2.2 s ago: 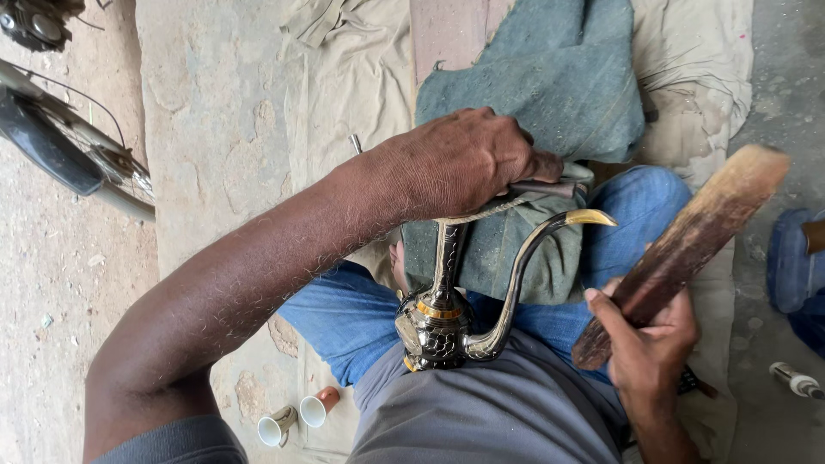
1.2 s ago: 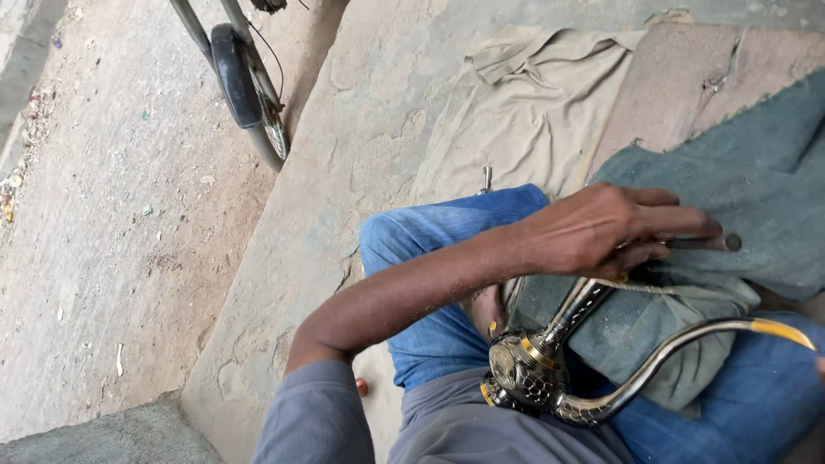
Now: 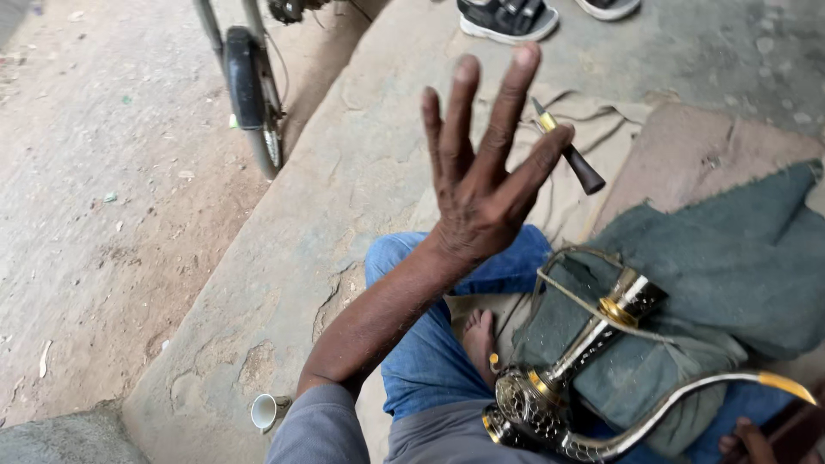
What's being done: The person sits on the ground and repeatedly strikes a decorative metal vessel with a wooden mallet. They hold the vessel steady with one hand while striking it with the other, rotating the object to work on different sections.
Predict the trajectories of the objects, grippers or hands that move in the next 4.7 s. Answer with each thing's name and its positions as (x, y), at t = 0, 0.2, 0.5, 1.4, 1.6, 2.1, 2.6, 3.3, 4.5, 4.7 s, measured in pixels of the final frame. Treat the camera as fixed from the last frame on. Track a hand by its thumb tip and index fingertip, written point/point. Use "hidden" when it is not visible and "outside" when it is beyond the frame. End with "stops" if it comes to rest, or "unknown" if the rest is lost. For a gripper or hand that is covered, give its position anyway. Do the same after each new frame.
wooden mallet stick: (793, 432) (793, 429) (792, 436) outside outside outside outside (801, 363) outside (798, 322)
small metal chisel: (569, 150) (569, 152) (575, 156) (671, 280) (678, 289) (684, 302) (730, 309) (717, 322) (658, 270) (665, 283)
left hand: (551, 136)/(572, 124) (555, 141)/(573, 133) (558, 147)/(579, 139) (666, 306)/(680, 273) (670, 313)/(682, 280) (669, 316)/(692, 291) (703, 316)/(754, 303) (687, 311)/(747, 320) (657, 298)/(661, 257) (663, 303)/(666, 280)
right hand: (736, 394)/(734, 390) (738, 394)/(738, 393) (740, 400)/(747, 397) outside (798, 451)/outside outside (815, 426)/outside (822, 423)/outside outside outside

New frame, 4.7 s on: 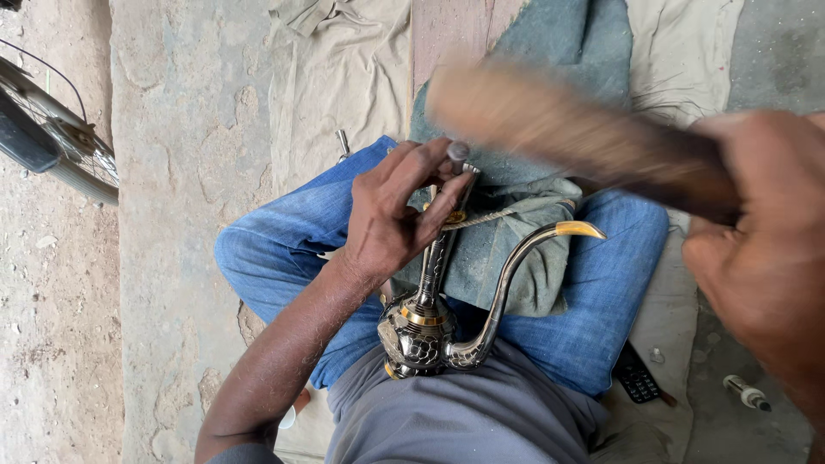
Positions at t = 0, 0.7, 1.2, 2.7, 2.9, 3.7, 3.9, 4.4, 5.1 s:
wooden mallet stick: (586, 139) (751, 152) (620, 179) (606, 172) (597, 175) (706, 229) (677, 281) (583, 314) (689, 295)
small metal chisel: (456, 156) (502, 156) (517, 167) (514, 169) (510, 175) (372, 178) (372, 213) (386, 257) (457, 333)
engraved metal ewer: (424, 308) (424, 308) (424, 308) (424, 308) (424, 308) (424, 308) (424, 308) (423, 301) (521, 331)
left hand: (465, 179)/(453, 153) (480, 178)/(504, 136) (491, 180)/(525, 150) (483, 190)/(512, 152) (484, 188)/(516, 153) (383, 200)/(371, 174) (381, 233)/(372, 211) (396, 283)/(390, 264) (461, 354)/(466, 322)
right hand: (700, 203)/(705, 157) (659, 206)/(680, 187) (633, 236)/(645, 213) (648, 224)/(663, 211) (642, 208)/(658, 205) (636, 269)/(659, 249) (601, 326)/(614, 310) (519, 326)/(529, 328) (608, 310)/(639, 301)

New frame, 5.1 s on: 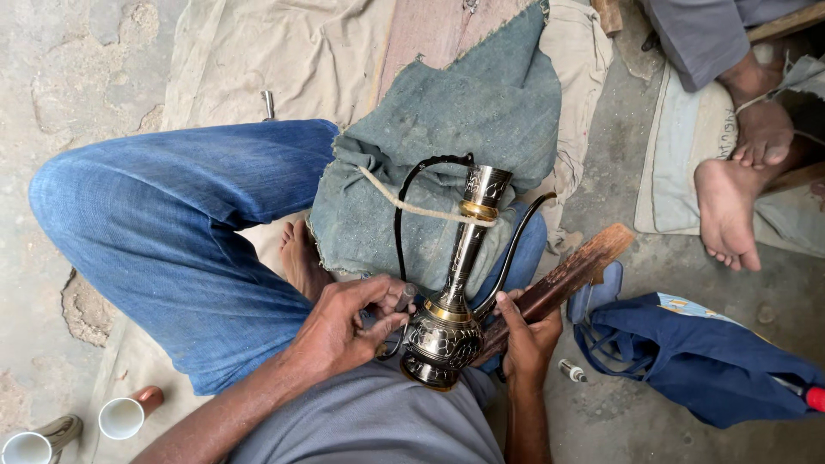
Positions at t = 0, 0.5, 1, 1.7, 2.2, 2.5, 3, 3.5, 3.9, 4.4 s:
wooden mallet stick: (557, 287) (562, 275) (560, 282) (558, 295) (634, 269) (673, 273) (602, 291) (691, 290) (718, 155) (671, 168)
small metal chisel: (397, 302) outside (381, 75) (527, 134) (559, 167) (569, 181) (565, 214) (554, 162) (545, 154) (539, 137)
engraved metal ewer: (451, 303) (444, 267) stops
left hand: (399, 321)/(407, 292) (195, 5)/outside (234, 152)/(216, 129) (508, 170)/(540, 120) (539, 171)/(589, 150) (556, 159)/(597, 167) (572, 185)/(588, 202) (530, 168)/(566, 143) (522, 178)/(542, 140) (528, 168)/(526, 137)
right hand: (502, 297)/(523, 291) (503, 270)/(524, 265) unknown

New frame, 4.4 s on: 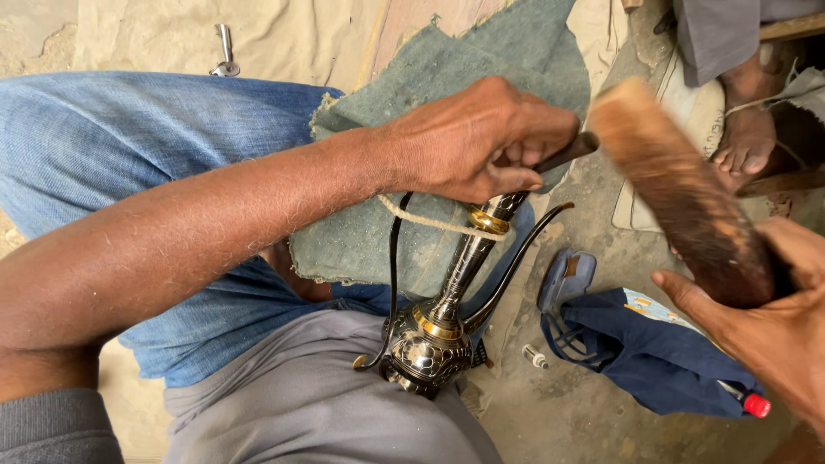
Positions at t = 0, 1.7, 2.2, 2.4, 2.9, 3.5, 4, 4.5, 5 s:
wooden mallet stick: (681, 193) (563, 281) (562, 291) (562, 295) (561, 306) (644, 303) (673, 279) (718, 318) (771, 188)
small metal chisel: (562, 155) (545, 234) (551, 150) (518, 105) (539, 159) (565, 201) (562, 197) (545, 169) (541, 154)
left hand: (542, 186)/(548, 153) (529, 212)/(566, 227) (531, 153)/(575, 144) (515, 147)/(548, 103) (506, 173)/(539, 150) (535, 194)/(588, 188) (534, 191)/(571, 184) (523, 191)/(551, 157) (522, 180)/(524, 144)
right hand: (679, 279)/(712, 274) (539, 281)/(556, 285) unknown

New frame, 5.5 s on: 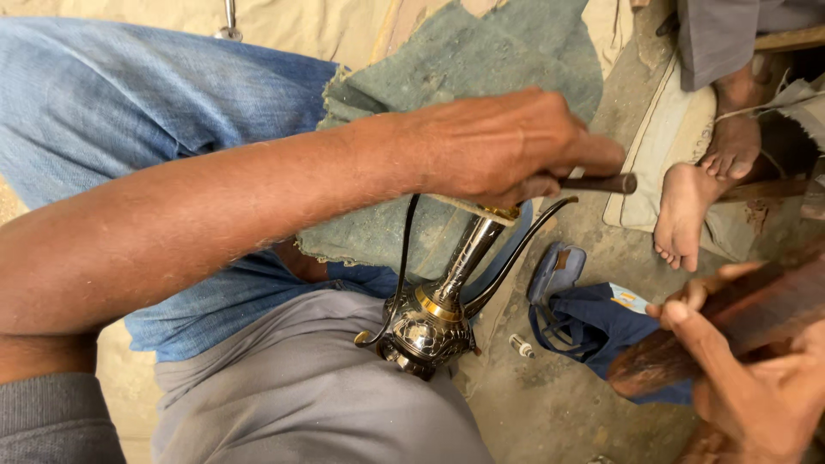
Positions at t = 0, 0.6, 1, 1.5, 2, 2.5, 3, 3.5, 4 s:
wooden mallet stick: (728, 322) (735, 309) (665, 303) (624, 371) (701, 292) (728, 301) (650, 292) (653, 343) (657, 322)
small metal chisel: (590, 184) (586, 190) (582, 216) (553, 243) (580, 138) (589, 170) (577, 205) (581, 212) (600, 221)
left hand: (557, 194)/(594, 163) (547, 196)/(603, 177) (565, 202)/(595, 209) (538, 214)/(560, 235) (551, 161)/(579, 126) (551, 188)/(596, 155) (553, 203)/(580, 194) (562, 201)/(591, 211) (593, 194)/(622, 221)
right hand: (680, 307)/(719, 288) (618, 323)/(654, 318) (590, 325)/(619, 325) (577, 306)/(602, 323) (609, 321)/(641, 289) (603, 324)/(642, 311) (604, 318)/(643, 324) (575, 304)/(594, 313) (556, 323)/(592, 315)

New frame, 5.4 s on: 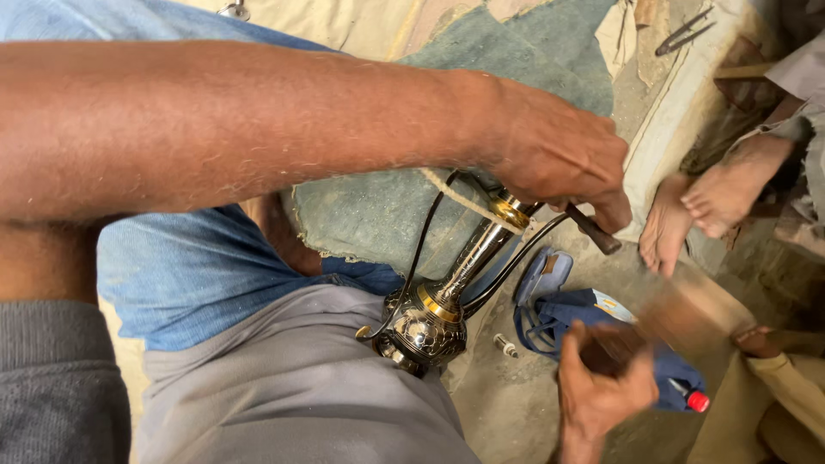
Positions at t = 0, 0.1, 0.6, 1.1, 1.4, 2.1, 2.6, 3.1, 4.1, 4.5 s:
wooden mallet stick: (657, 325) (651, 321) (662, 260) (792, 320) (754, 205) (701, 215) (708, 186) (700, 198) hidden hidden
small metal chisel: (590, 228) (588, 225) (580, 183) (565, 156) (564, 149) (565, 149) (566, 139) (561, 140) (352, 197) (386, 150)
left hand: (570, 210)/(582, 220) (568, 209)/(588, 214) (553, 195)/(583, 173) (546, 184)/(548, 156) (549, 177)/(549, 146) (544, 170)/(553, 154) (544, 167)/(547, 147) (546, 168)/(557, 137) (375, 202)/(387, 181) (406, 151)/(404, 117)
right hand: (572, 320)/(595, 327) (575, 320)/(600, 326) (657, 319)/(719, 298) (737, 290)/(745, 295) (723, 290)/(739, 285) (733, 274)/(746, 254) (738, 282)/(744, 261) (737, 270)/(748, 243) (459, 306)/(461, 288) (459, 296)/(452, 287)

